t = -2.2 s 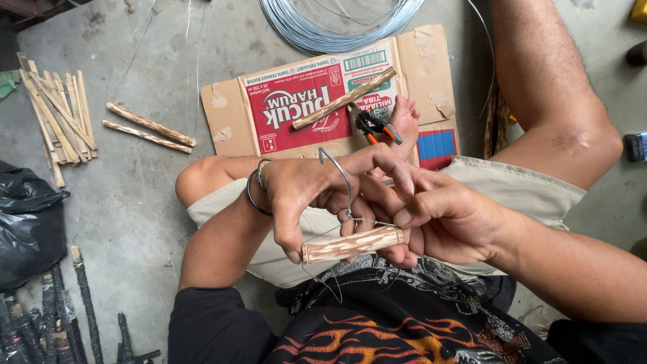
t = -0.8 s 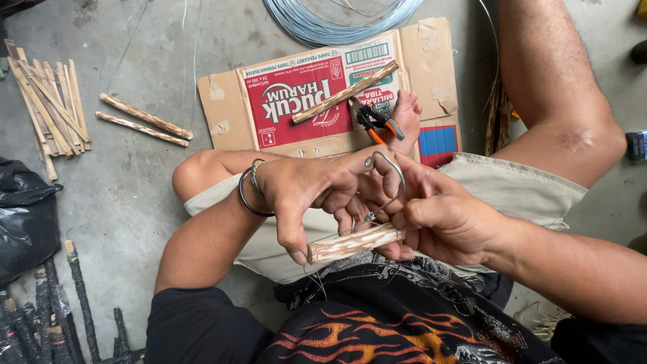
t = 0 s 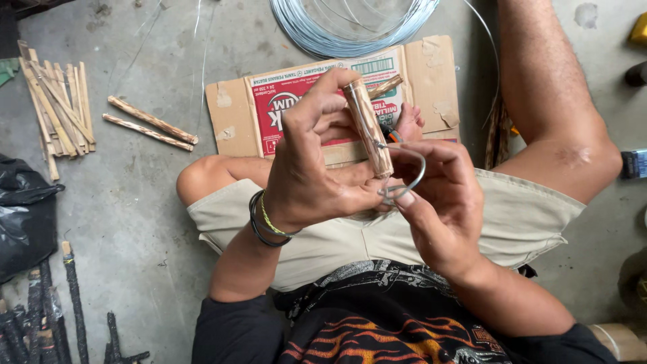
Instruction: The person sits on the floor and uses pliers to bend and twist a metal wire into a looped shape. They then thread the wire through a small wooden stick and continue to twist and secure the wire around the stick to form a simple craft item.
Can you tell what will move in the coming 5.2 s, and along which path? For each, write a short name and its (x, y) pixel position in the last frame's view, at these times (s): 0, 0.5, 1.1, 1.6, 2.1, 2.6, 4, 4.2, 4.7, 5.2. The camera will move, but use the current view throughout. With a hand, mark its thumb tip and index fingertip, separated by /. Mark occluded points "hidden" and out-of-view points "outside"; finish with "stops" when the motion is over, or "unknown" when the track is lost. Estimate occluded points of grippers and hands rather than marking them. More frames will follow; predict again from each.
short wooden stick with wire hook: (368, 128) (372, 131) (374, 129) (378, 129) (380, 134) (384, 137) (374, 139) (369, 164) (349, 188) (351, 197)
left hand: (396, 183)/(337, 104) (399, 163)/(350, 106) (389, 149)/(368, 90) (403, 141)/(367, 94) (413, 155)/(370, 101) (407, 153)/(372, 104) (384, 197)/(370, 87) (352, 222)/(363, 95) (322, 237)/(351, 149) (311, 240)/(354, 162)
right hand: (400, 194)/(412, 152) (390, 178)/(394, 143) (389, 170)/(395, 149) (397, 172)/(406, 152) (401, 182)/(408, 162) (406, 183)/(412, 169) (423, 168)/(426, 143) (449, 151)/(459, 126) (398, 167)/(400, 154) (401, 177)/(401, 167)

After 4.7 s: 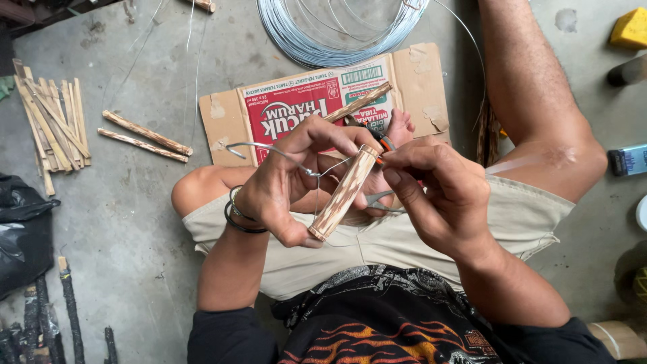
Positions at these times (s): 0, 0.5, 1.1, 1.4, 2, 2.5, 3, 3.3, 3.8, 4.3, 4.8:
short wooden stick with wire hook: (344, 193) (346, 202) (350, 208) (349, 203) (359, 190) (356, 179) (350, 187) (350, 190) (348, 193) (354, 213) (354, 213)
left hand: (319, 242)/(345, 155) (308, 245)/(349, 168) (310, 244)/(359, 178) (311, 243)/(360, 177) (353, 226)/(348, 177) (357, 186)/(353, 171) (370, 195)/(371, 166) (371, 195)/(374, 172) (368, 200)/(370, 180) (370, 228)/(377, 206) (373, 225)/(372, 205)
right hand: (391, 171)/(393, 158) (395, 181)/(394, 171) (387, 192)/(381, 171) (384, 187)/(383, 169) (392, 176)/(389, 164) (405, 170)/(407, 158) (398, 181)/(399, 170) (399, 184)/(399, 173) (396, 190)/(396, 180) (403, 205)/(400, 202) (393, 206)/(388, 200)

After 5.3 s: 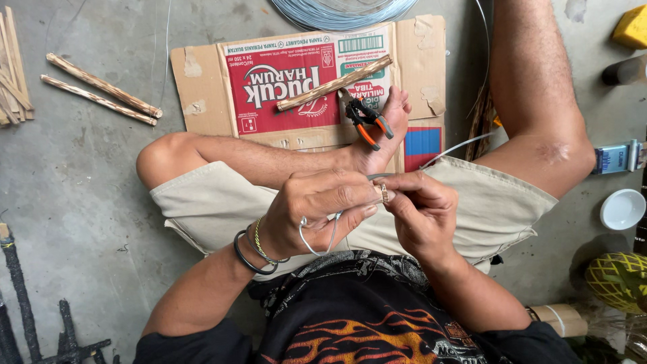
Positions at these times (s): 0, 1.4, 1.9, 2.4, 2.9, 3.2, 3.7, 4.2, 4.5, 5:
short wooden stick with wire hook: (349, 200) (364, 214) (351, 203) (346, 180) (349, 177) (361, 205) (368, 219) (358, 212) (361, 224) (349, 207)
left hand: (373, 209)/(378, 192) (372, 226)/(389, 203) (354, 214)/(376, 189) (347, 189)/(370, 162) (352, 185)/(377, 164) (360, 211)/(386, 194) (364, 237)/(390, 214) (364, 220)/(381, 204) (375, 229)/(385, 216) (364, 205)/(370, 193)
right hand: (389, 194)/(385, 183) (400, 210)/(395, 201) (391, 195)/(392, 199) (380, 184)/(377, 180) (405, 204)/(400, 191) (415, 186)/(410, 176) (385, 185)/(383, 183) (385, 199)/(378, 196) (389, 199)/(384, 192) (382, 207)/(380, 200)

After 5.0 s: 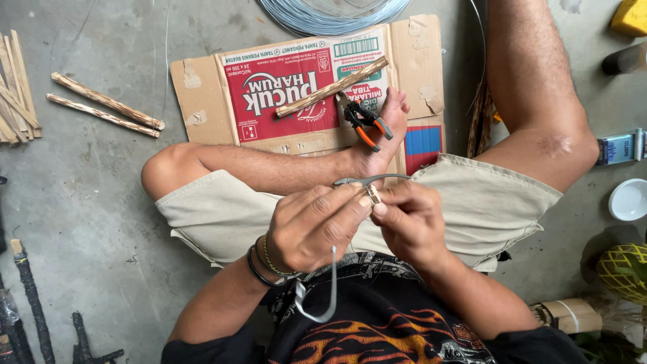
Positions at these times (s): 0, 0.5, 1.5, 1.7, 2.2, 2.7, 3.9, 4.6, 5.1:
short wooden stick with wire hook: (347, 207) (348, 190) (362, 182) (369, 187) (401, 182) (444, 168) (462, 165) (460, 171) (455, 180)
left hand: (360, 205)/(365, 192) (365, 187)/(363, 173) (387, 191)/(384, 157) (386, 198)/(395, 168) (403, 202)/(400, 145) (422, 191)/(424, 144) (413, 170)/(418, 164) (410, 176)/(414, 168) (405, 183)/(412, 175)
right hand: (380, 207)/(379, 199) (384, 207)/(384, 197) (396, 203)/(395, 191) (397, 214)/(401, 169) (426, 188)/(430, 161) (441, 188)/(453, 130) (437, 171)/(442, 146) (442, 177)/(427, 168) (439, 192)/(427, 177)

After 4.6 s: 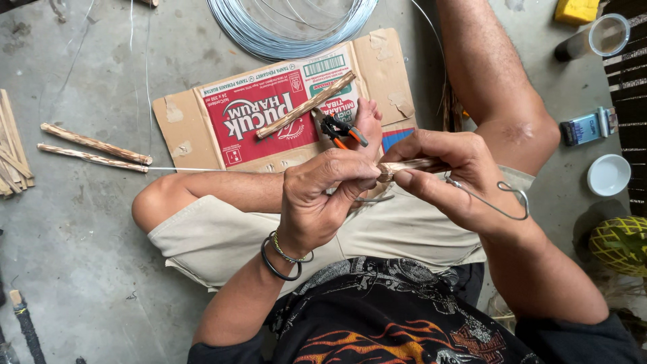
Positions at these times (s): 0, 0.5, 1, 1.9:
short wooden stick with wire hook: (414, 168) (411, 176) (408, 175) (394, 180)
left hand: (371, 179)/(373, 171) (368, 186)/(371, 177) (370, 183)/(372, 168) (351, 187)/(351, 174)
right hand: (400, 176)/(388, 170) (398, 190)/(388, 178) (398, 186)/(390, 179) (417, 224)/(387, 125)

